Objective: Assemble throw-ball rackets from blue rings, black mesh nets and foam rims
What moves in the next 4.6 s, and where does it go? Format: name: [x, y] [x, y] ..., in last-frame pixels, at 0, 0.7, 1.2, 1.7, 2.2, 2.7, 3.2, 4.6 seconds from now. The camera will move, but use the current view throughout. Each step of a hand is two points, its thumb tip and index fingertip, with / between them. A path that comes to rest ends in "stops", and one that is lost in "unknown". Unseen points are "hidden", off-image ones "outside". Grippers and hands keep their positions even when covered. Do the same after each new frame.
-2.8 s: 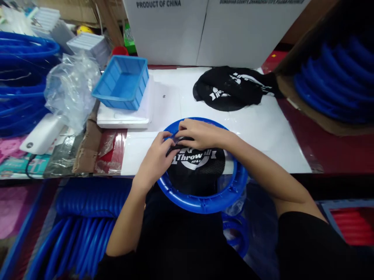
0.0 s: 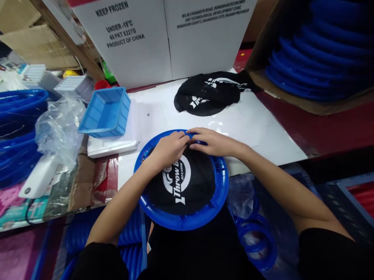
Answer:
blue plastic ring: [182, 180] [181, 175] [179, 175] [180, 175] [182, 177] [187, 179] [192, 181] [193, 182]
black mesh net with white logo: [179, 177] [179, 171] [179, 170] [179, 170] [180, 171] [183, 173] [188, 175] [189, 175]
left hand: [184, 144]/[187, 145] [186, 134]/[188, 137] [186, 131]/[188, 134] [186, 131]/[188, 133] [172, 150]/[171, 142] [158, 144]/[158, 145] [167, 149]/[168, 147] [170, 140]/[169, 143]
right hand: [192, 146]/[189, 147] [193, 135]/[193, 138] [192, 132]/[193, 135] [193, 133]/[194, 136] [196, 132]/[193, 136] [180, 155]/[174, 144] [187, 149]/[189, 146] [189, 136]/[191, 140]

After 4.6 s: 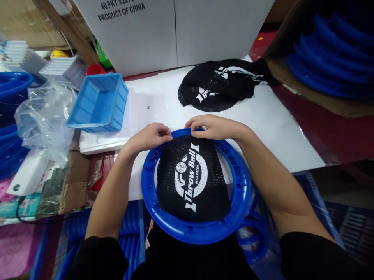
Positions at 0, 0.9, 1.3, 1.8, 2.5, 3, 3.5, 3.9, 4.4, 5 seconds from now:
blue plastic ring: [196, 187] [196, 186] [197, 185] [197, 187] [196, 185] [195, 186] [191, 173] [191, 180] stops
black mesh net with white logo: [191, 178] [192, 177] [192, 177] [192, 178] [191, 178] [191, 178] [187, 165] [188, 172] stops
left hand: [172, 138]/[170, 141] [171, 137]/[171, 140] [173, 138]/[171, 140] [174, 138]/[171, 141] [174, 138]/[171, 141] [184, 138]/[182, 138] [167, 134]/[179, 124] [180, 131]/[180, 131] stops
right hand: [193, 135]/[195, 139] [193, 134]/[195, 137] [194, 135]/[195, 138] [186, 136]/[184, 139] [185, 133]/[185, 138] [188, 130]/[184, 132] [192, 145]/[203, 143] [187, 131]/[188, 134] stops

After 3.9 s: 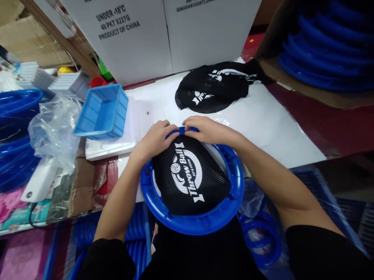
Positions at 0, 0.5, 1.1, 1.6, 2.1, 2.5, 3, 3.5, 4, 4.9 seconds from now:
left hand: [178, 134]/[179, 133] [177, 134]/[177, 136] [178, 131]/[177, 134] [172, 136]/[171, 138] [175, 137]/[176, 138] [173, 136]/[173, 138] [179, 135]/[181, 137] [179, 130]/[182, 134] [181, 132]/[182, 135] [181, 129]/[183, 130]
right hand: [185, 133]/[187, 136] [186, 132]/[187, 134] [187, 132]/[187, 134] [187, 137]/[195, 137] unknown

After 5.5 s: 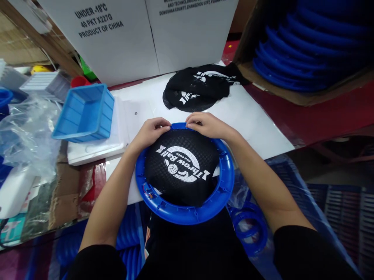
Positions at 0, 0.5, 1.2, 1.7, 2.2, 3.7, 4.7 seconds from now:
right hand: [187, 127]/[186, 130] [182, 127]/[185, 131] [183, 126]/[187, 129] [184, 126]/[187, 130] [179, 125]/[178, 127] [177, 126]/[176, 128] [177, 131]/[175, 134]

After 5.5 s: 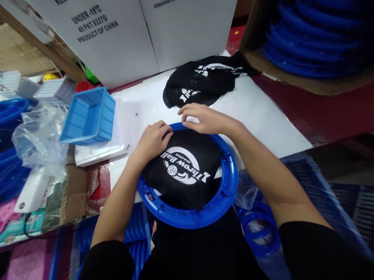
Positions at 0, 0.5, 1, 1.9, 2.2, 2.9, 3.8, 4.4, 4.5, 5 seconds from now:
blue plastic ring: [188, 175] [184, 176] [182, 170] [188, 176] [188, 175] [188, 175] [180, 172] [181, 176] [181, 177] [182, 180]
black mesh net with white logo: [182, 167] [177, 167] [175, 162] [184, 169] [184, 168] [184, 168] [175, 166] [175, 171] [175, 171] [177, 177]
left hand: [171, 133]/[172, 134] [171, 137]/[176, 134] [157, 134]/[168, 129] [170, 132]/[171, 134] [169, 130]/[169, 132] [170, 129]/[170, 132] [159, 135]/[159, 138] [167, 136]/[177, 133] [167, 137]/[176, 134] [167, 145]/[168, 142]
right hand: [183, 125]/[181, 128] [182, 135]/[185, 136] [187, 131]/[187, 131] [180, 131]/[182, 132] [181, 129]/[183, 130] [181, 126]/[181, 127] [184, 133]/[186, 133] [181, 151]/[185, 146] [183, 154]/[185, 149] [182, 153]/[187, 152]

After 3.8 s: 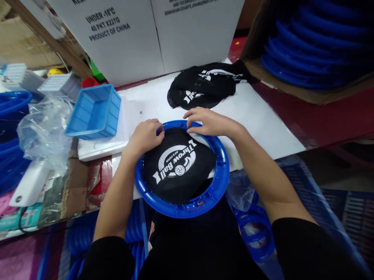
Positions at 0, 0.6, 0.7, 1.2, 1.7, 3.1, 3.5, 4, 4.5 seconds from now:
blue plastic ring: [182, 169] [183, 173] [183, 174] [184, 177] [185, 180] [186, 178] [187, 178] [188, 189] [188, 189]
black mesh net with white logo: [178, 163] [177, 168] [177, 169] [179, 174] [180, 176] [180, 174] [181, 174] [182, 184] [181, 183]
left hand: [163, 133]/[163, 136] [171, 134]/[180, 132] [171, 135]/[179, 133] [170, 143]/[171, 140] [172, 139]/[171, 139] [175, 132]/[176, 131] [180, 139]/[184, 138] [175, 143]/[174, 144] [175, 140]/[177, 136]
right hand: [188, 131]/[189, 132] [184, 148]/[188, 145] [186, 151]/[188, 147] [185, 151]/[190, 150] [190, 151]/[197, 146] [187, 146]/[192, 144] [188, 141]/[191, 139] [182, 141]/[185, 141] [183, 140]/[185, 141]

